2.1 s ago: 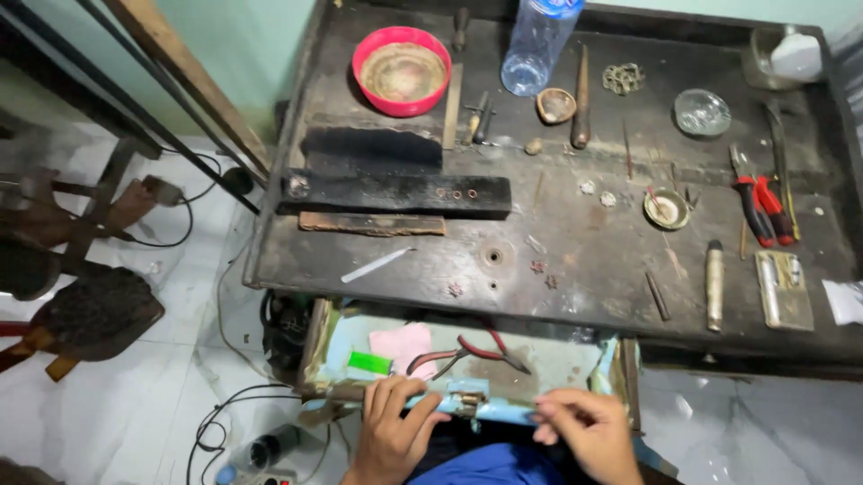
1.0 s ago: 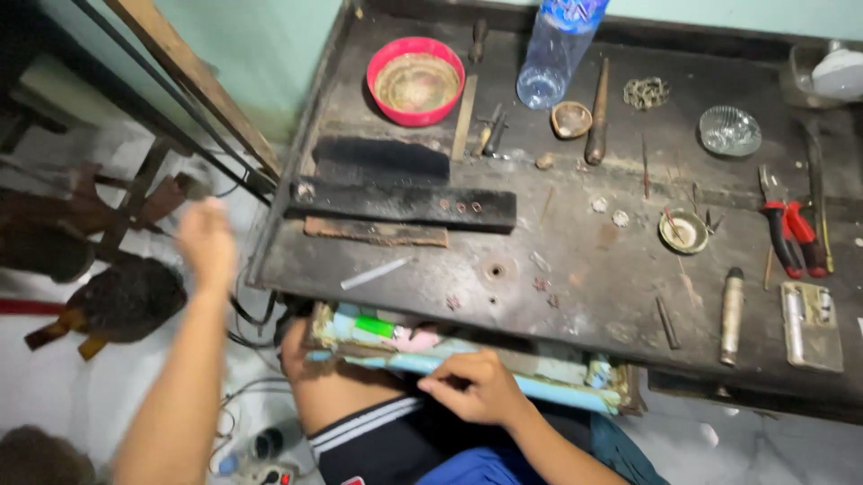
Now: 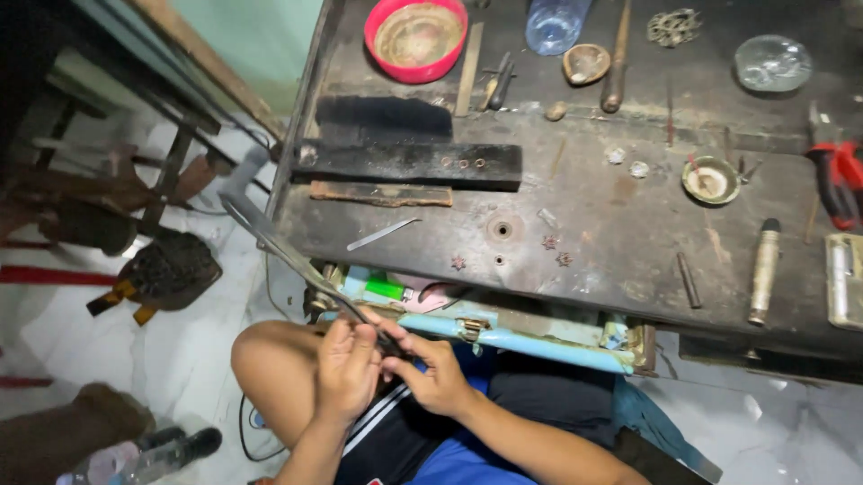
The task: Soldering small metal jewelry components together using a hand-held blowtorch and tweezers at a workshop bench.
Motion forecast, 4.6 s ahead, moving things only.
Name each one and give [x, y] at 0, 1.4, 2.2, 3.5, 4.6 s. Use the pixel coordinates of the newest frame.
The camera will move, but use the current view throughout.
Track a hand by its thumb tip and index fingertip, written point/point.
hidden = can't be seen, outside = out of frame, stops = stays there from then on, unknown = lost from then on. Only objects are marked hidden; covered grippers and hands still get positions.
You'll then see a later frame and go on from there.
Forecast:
metal blowtorch with hose: [307, 273] [482, 289] [475, 272] [401, 237] [403, 237]
green lighter: [386, 288] [396, 284] [439, 259] [409, 294] [409, 294]
left hand: [365, 332]/[377, 327] [388, 253]/[418, 278] [444, 232]/[452, 265] [386, 314]/[381, 283] [386, 313]/[383, 283]
right hand: [385, 362]/[388, 350] [462, 369]/[491, 313] [446, 359]/[483, 298] [503, 328]/[493, 319] [505, 324]/[495, 318]

